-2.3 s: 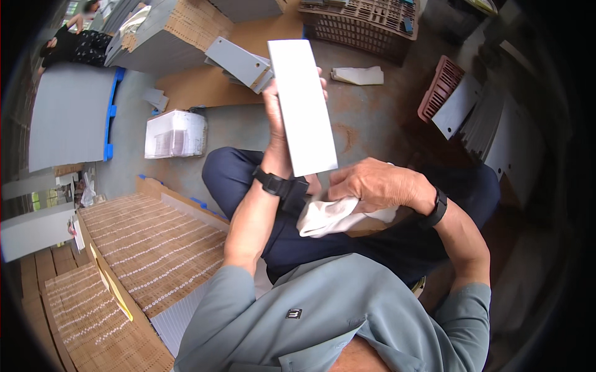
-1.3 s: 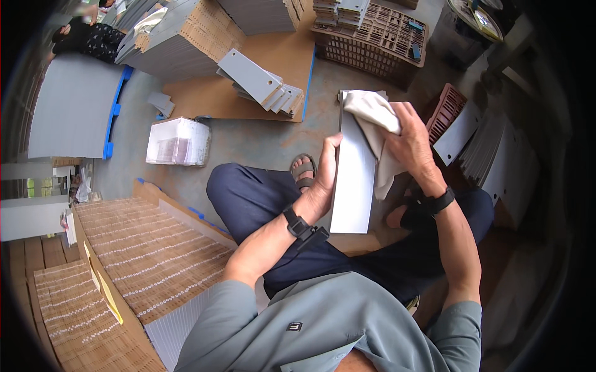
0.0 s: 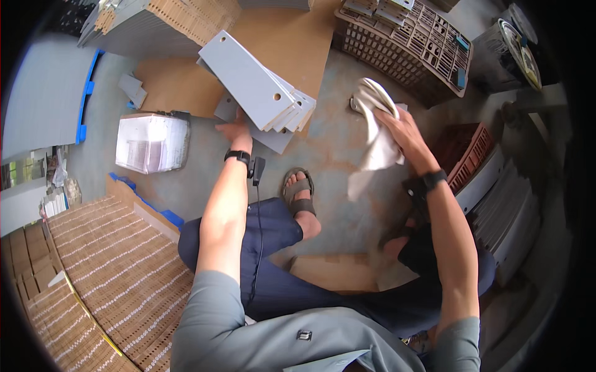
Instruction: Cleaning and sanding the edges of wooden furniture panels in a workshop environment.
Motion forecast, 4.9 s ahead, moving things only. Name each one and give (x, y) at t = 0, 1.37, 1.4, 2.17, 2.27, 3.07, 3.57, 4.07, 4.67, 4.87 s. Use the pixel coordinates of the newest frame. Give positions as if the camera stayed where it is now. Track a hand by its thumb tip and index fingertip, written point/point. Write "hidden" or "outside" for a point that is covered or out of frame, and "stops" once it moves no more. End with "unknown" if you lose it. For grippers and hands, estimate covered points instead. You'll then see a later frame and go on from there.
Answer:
off-white wiping cloth: (377, 135) (309, 123) (309, 123) (320, 111) (331, 116) (419, 177) (518, 187) (479, 185) (471, 134) (454, 145)
gray panel with two holes: (258, 128) (260, 143) (260, 142) (261, 120) (260, 117) (262, 107) stops
gray panel with two holes: (480, 184) (480, 184) (480, 184) (480, 184) (480, 184) (480, 184) (480, 184) (454, 192) (423, 249) (397, 260)
left hand: (241, 110)/(221, 126) (250, 115)/(231, 114) (250, 114)/(232, 113) (250, 102)/(238, 102) (250, 106)/(232, 103) (396, 199)/(397, 185) (456, 175)/(454, 167) (446, 207)/(449, 184) (406, 264)/(417, 223) (398, 241)/(423, 237)
right hand: (379, 114)/(376, 112) (316, 109)/(312, 114) (316, 108)/(312, 113) (330, 94)/(324, 99) (341, 99)/(334, 103) (430, 157)/(411, 148) (540, 190)/(530, 168) (477, 196)/(488, 175) (468, 135)/(463, 119) (452, 151)/(452, 131)

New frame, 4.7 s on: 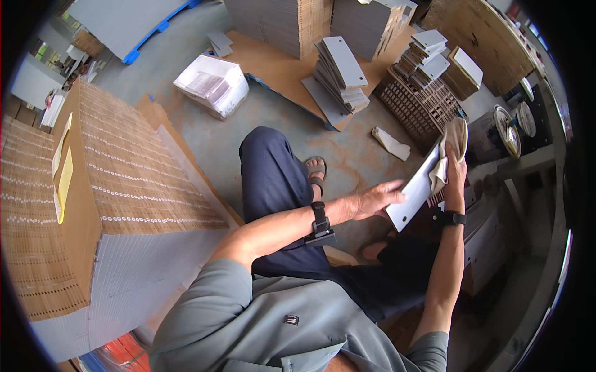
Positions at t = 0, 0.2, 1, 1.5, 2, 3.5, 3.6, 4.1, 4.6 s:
off-white wiping cloth: (450, 149) (438, 146) (395, 162) (454, 174) (357, 197) (446, 162) (447, 162) (452, 162) (423, 147)
gray panel with two holes: (416, 189) (398, 196) (397, 192) (403, 181) (392, 151) (401, 178) (401, 177) (392, 174) (396, 194)
left hand: (406, 191)/(411, 184) (402, 172)/(414, 194) (385, 170)/(397, 185) (389, 167)/(399, 174) (376, 141)/(383, 143) (388, 178)/(411, 190) (387, 177)/(411, 189) (376, 141)/(403, 173) (389, 156)/(410, 179)
right hand: (447, 145)/(446, 143) (436, 145)/(438, 141) (404, 177)/(413, 154) (461, 166)/(459, 162) (369, 211)/(369, 204) (448, 160)/(447, 155) (449, 160)/(449, 155) (450, 161)/(452, 156) (422, 159)/(431, 147)

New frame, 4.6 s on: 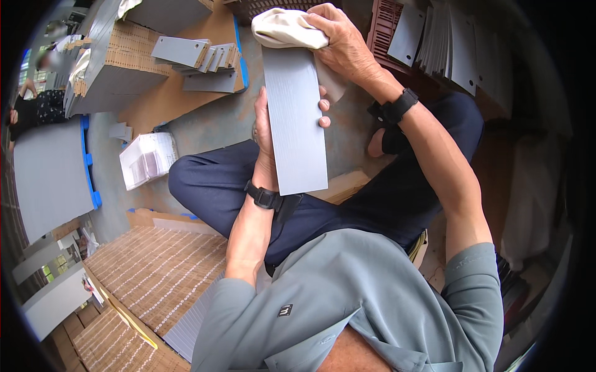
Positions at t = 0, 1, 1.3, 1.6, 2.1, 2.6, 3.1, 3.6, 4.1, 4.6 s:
off-white wiping cloth: (291, 33) (336, 163) (292, 130) (316, 28) (307, 49) (340, 159) (301, 39) (306, 74) (302, 84) (311, 68)
gray panel with two holes: (296, 116) (244, 105) (265, 91) (295, 116) (294, 111) (247, 103) (301, 125) (218, 101) (210, 86) (210, 86)
left hand: (259, 88)/(308, 78) (217, 89)/(258, 68) (235, 90)/(278, 74) (264, 93)/(316, 87) (276, 90)/(283, 86) (230, 98)/(233, 92) (281, 109)/(290, 103) (204, 111)/(208, 109) (212, 97)/(213, 100) (384, 54)/(369, 48)
right hand: (305, 43)/(296, 24) (353, 161)/(334, 156) (308, 122)/(288, 110) (314, 35)/(315, 21) (310, 57)/(304, 39) (349, 157)/(332, 149) (305, 49)/(306, 37) (309, 76)/(309, 67) (320, 89)/(311, 75) (333, 83)/(323, 58)

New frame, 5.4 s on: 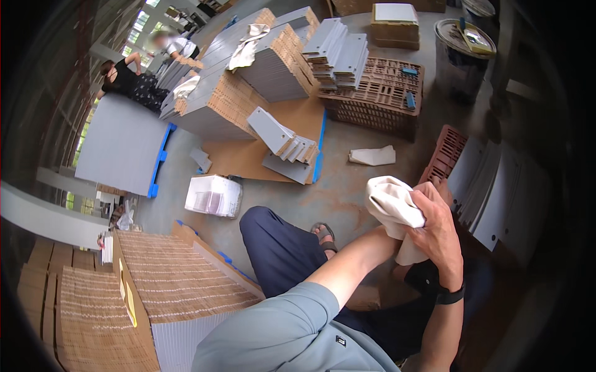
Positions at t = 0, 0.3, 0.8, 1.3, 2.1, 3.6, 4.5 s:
off-white wiping cloth: (394, 205) (392, 204) (397, 168) (429, 176) (396, 168) (380, 191) (354, 193)
gray panel with two holes: (465, 169) (460, 161) (436, 145) (376, 219) (347, 198) (291, 174) (317, 178)
left hand: (443, 190)/(438, 180) (429, 162)/(422, 151) (413, 182)/(415, 168) (340, 239)/(346, 233) (323, 229)/(327, 225) (267, 171)/(308, 158) (297, 174)/(330, 166)
right hand: (404, 221)/(411, 204) (403, 217)/(406, 197) (409, 192)/(412, 170) (437, 154)/(440, 149) (387, 164)/(384, 158) (390, 212)/(391, 199) (361, 212)/(368, 198)

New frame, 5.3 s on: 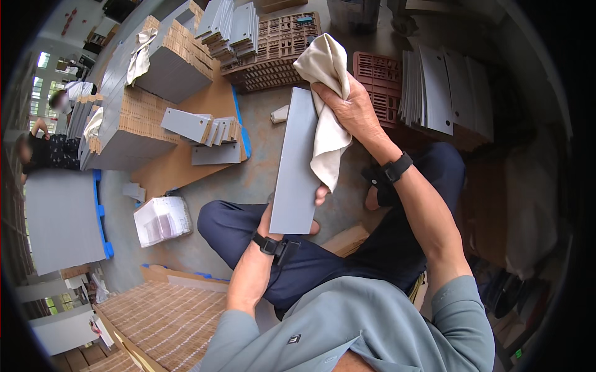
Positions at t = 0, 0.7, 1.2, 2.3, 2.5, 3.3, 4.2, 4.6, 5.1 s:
off-white wiping cloth: (327, 98) (298, 241) (287, 186) (301, 201) (326, 183) (317, 130) (303, 124) (291, 106) (322, 203)
gray panel with two holes: (298, 162) (298, 149) (292, 141) (270, 148) (267, 149) (261, 145) (268, 144) (269, 147) (243, 147)
left hand: (290, 169)/(320, 175) (268, 145)/(310, 142) (266, 152)/(301, 145) (241, 148)/(285, 137) (238, 148)/(278, 132) (232, 146)/(272, 127) (238, 150)/(279, 134) (240, 144)/(278, 127) (212, 150)/(246, 124)
right hand: (315, 88)/(321, 80) (320, 222)/(297, 222) (305, 174)/(290, 167) (326, 189)/(314, 181) (343, 180)/(334, 170) (335, 142)/(332, 132) (295, 148)/(294, 124) (296, 132)/(293, 115) (340, 195)/(328, 190)

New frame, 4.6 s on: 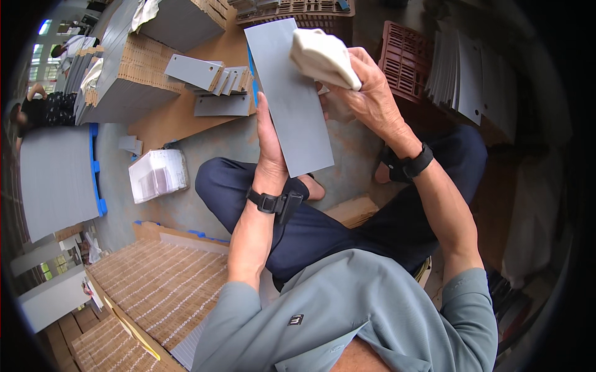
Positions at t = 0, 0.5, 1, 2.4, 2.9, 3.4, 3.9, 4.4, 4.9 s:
off-white wiping cloth: (324, 59) (338, 169) (310, 93) (277, 177) outside (297, 88) (283, 114) (337, 114) (305, 102)
gray panel with two holes: (292, 100) (260, 96) (259, 94) (266, 88) (301, 125) (328, 152) (312, 138) (279, 106) (322, 90)
left hand: (259, 92)/(304, 79) (225, 97)/(267, 72) (229, 95)/(266, 70) (240, 108)/(280, 87) (272, 119)/(317, 113) (307, 120)/(340, 122) (293, 118)/(318, 110) (250, 112)/(282, 94) (309, 99)/(323, 90)
right hand: (326, 87)/(324, 68) (359, 164)/(346, 156) (305, 137)/(313, 93) (302, 174)/(272, 161) (349, 2)/outside (327, 94)/(309, 79) (318, 121)/(298, 108) (366, 108)/(359, 104) (299, 110)/(294, 71)

